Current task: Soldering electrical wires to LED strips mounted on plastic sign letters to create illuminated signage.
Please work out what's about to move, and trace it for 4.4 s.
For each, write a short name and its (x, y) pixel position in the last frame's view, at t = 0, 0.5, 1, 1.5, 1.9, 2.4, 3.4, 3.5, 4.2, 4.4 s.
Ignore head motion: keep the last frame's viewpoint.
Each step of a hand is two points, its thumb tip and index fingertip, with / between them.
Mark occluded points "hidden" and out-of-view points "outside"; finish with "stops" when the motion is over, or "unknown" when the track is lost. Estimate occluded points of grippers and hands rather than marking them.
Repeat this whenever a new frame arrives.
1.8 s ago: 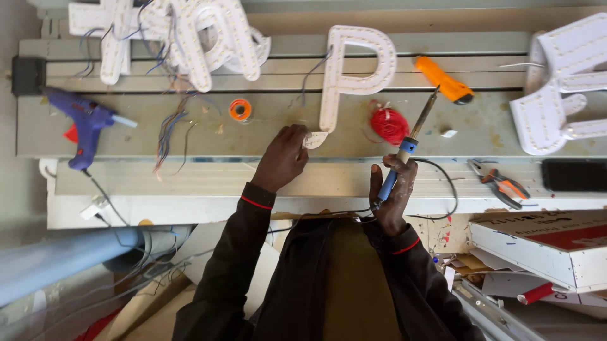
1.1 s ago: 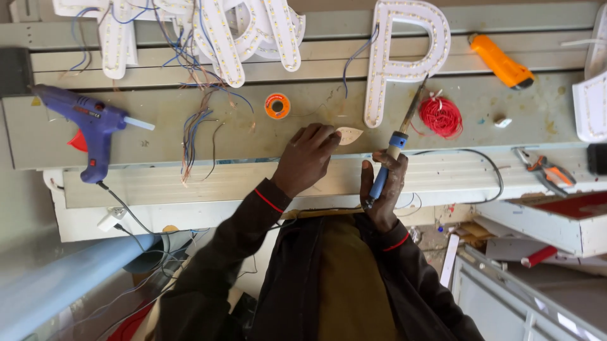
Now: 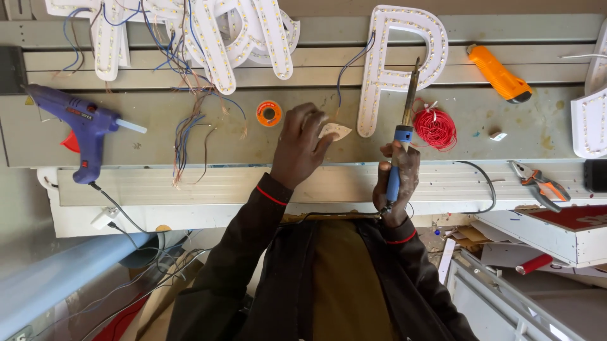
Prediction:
blue-handled soldering iron: (403, 135) (411, 159) (395, 158) (385, 157) stops
left hand: (336, 133)/(325, 116) (319, 134)/(323, 129) (319, 150)/(315, 152) (315, 135)/(316, 130) (318, 134)/(320, 129) (319, 132)/(321, 129) stops
right hand: (383, 167)/(395, 141) (440, 189)/(431, 166) (431, 178)/(417, 161) (420, 171)/(403, 158) stops

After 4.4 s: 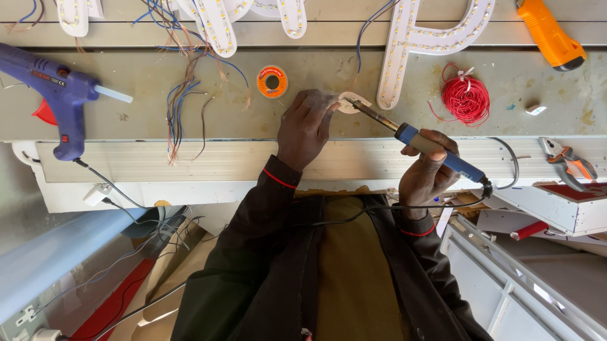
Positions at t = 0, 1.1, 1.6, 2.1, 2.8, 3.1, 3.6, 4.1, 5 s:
blue-handled soldering iron: (407, 134) (411, 134) (411, 135) (412, 135) (411, 135) (411, 134) (412, 135) (416, 137) (384, 129)
left hand: (337, 104)/(339, 98) (340, 102)/(341, 98) (340, 103)/(340, 98) (340, 103)/(342, 98) (340, 101)/(342, 98) (341, 101)/(342, 98) (341, 102)/(343, 98) (337, 102)/(337, 99) (246, 122)/(256, 118)
right hand: (444, 155)/(427, 136) (449, 156)/(430, 139) (449, 155)/(431, 139) (451, 156)/(435, 139) (449, 156)/(432, 139) (450, 156)/(432, 139) (450, 157)/(433, 140) (457, 160)/(440, 142) (415, 156)/(407, 131)

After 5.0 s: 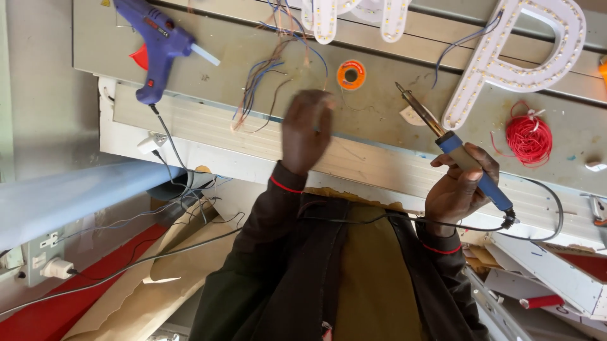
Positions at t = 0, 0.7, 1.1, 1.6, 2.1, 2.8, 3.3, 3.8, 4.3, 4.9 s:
blue-handled soldering iron: (449, 143) (454, 148) (466, 149) (469, 164) (461, 163) (468, 164) (466, 164) stops
short brown wire: (273, 104) (273, 89) (344, 105) (361, 97) (358, 98) (360, 100) (362, 99) (365, 96) (365, 95) (369, 92)
left hand: (323, 106)/(334, 104) (282, 86)/(283, 86) (361, 106)/(363, 100) (407, 109)/(411, 109) (407, 111)/(409, 110) (411, 111)/(414, 109) (414, 111)/(416, 109) (403, 113)/(413, 113) stops
right hand: (477, 174)/(470, 151) (480, 180)/(474, 156) (496, 183)/(488, 158) (496, 193)/(491, 176) (488, 188)/(481, 175) (497, 191)/(486, 174) (495, 191)/(483, 174) (496, 192)/(485, 175) (494, 194)/(485, 178) (490, 192)/(478, 177)

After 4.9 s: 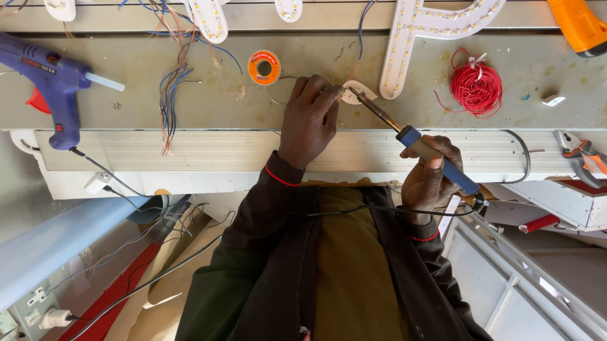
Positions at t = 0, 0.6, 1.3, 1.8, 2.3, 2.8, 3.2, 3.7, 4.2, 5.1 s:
blue-handled soldering iron: (409, 136) (408, 135) (404, 136) (405, 136) (407, 137) (415, 136) (416, 135) (419, 135) (421, 140) (385, 137)
short brown wire: (296, 78) (296, 77) (296, 76) (297, 76) (297, 75) (297, 74) (298, 74) (295, 78) (285, 83) (290, 96)
left hand: (334, 96)/(342, 93) (336, 95)/(343, 93) (336, 95)/(343, 93) (335, 95)/(343, 92) (334, 95)/(342, 91) (334, 96)/(343, 90) (334, 95)/(343, 90) (332, 96)/(341, 94) (326, 100)/(334, 99) (267, 119)/(268, 115)
right hand: (439, 160)/(427, 145) (439, 158)/(426, 141) (432, 158)/(420, 143) (432, 159)/(421, 143) (436, 160)/(424, 145) (446, 162)/(436, 145) (448, 161)/(435, 143) (453, 162)/(438, 142) (455, 169)/(440, 145) (419, 165)/(412, 145)

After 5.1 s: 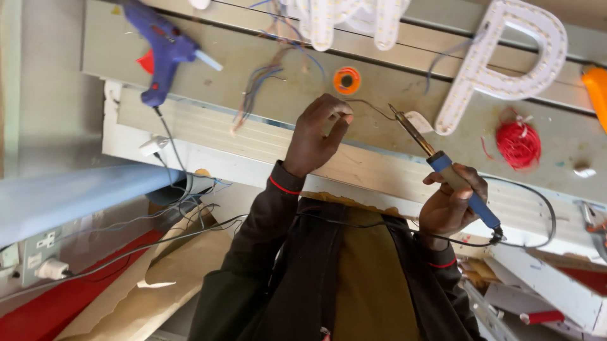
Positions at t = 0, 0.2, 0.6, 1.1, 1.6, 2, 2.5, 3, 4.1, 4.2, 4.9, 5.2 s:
blue-handled soldering iron: (439, 162) (420, 156) (411, 154) (416, 153) (456, 160) (471, 171) (459, 171) stops
short blue wire: hidden hidden hidden (272, 62) (288, 60) (368, 104) (370, 100) (364, 100) (368, 99) stops
left hand: (348, 117)/(351, 113) (296, 100)/(300, 92) (257, 84)/(266, 71) (275, 77)/(277, 74) (302, 61)/(302, 64) (412, 116)/(416, 113) (410, 118)/(409, 119) stops
right hand: (467, 192)/(462, 175) (448, 183)/(442, 167) (435, 180)/(430, 161) (438, 179)/(436, 161) (479, 190)/(473, 169) (495, 202)/(487, 181) (484, 197)/(475, 183) (489, 200)/(477, 187) stops

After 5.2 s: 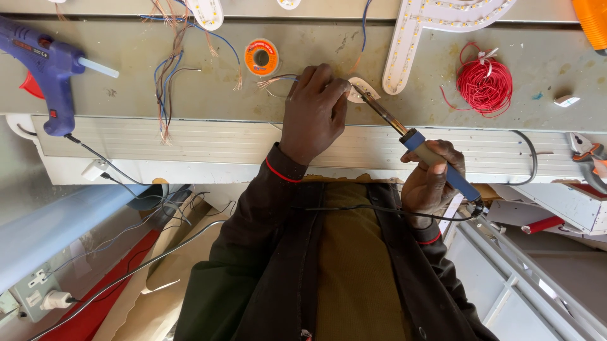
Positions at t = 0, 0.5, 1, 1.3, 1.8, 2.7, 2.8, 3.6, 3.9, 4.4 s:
blue-handled soldering iron: (413, 139) (413, 140) (419, 141) (418, 140) (419, 141) (427, 148) (430, 147) (435, 141) (437, 141) (459, 137)
small white leaf-shaped LED piece: (362, 90) (362, 90) (362, 90) (362, 90) (362, 90) (362, 95) (364, 95) (368, 93) (370, 97) (354, 17)
left hand: (342, 90)/(345, 94) (341, 92)/(346, 95) (335, 94)/(345, 96) (337, 98)/(343, 97) (341, 98)/(347, 93) (331, 108)/(345, 92) (336, 106)/(340, 91) (354, 109)/(362, 72) (358, 107)/(366, 65) (355, 31)/outside
right hand: (444, 167)/(432, 149) (443, 167)/(430, 148) (451, 169)/(437, 149) (450, 167)/(434, 149) (450, 167)/(433, 148) (458, 180)/(447, 158) (460, 176)/(450, 157) (463, 174)/(455, 154) (464, 175)/(458, 152) (476, 179)/(474, 150)

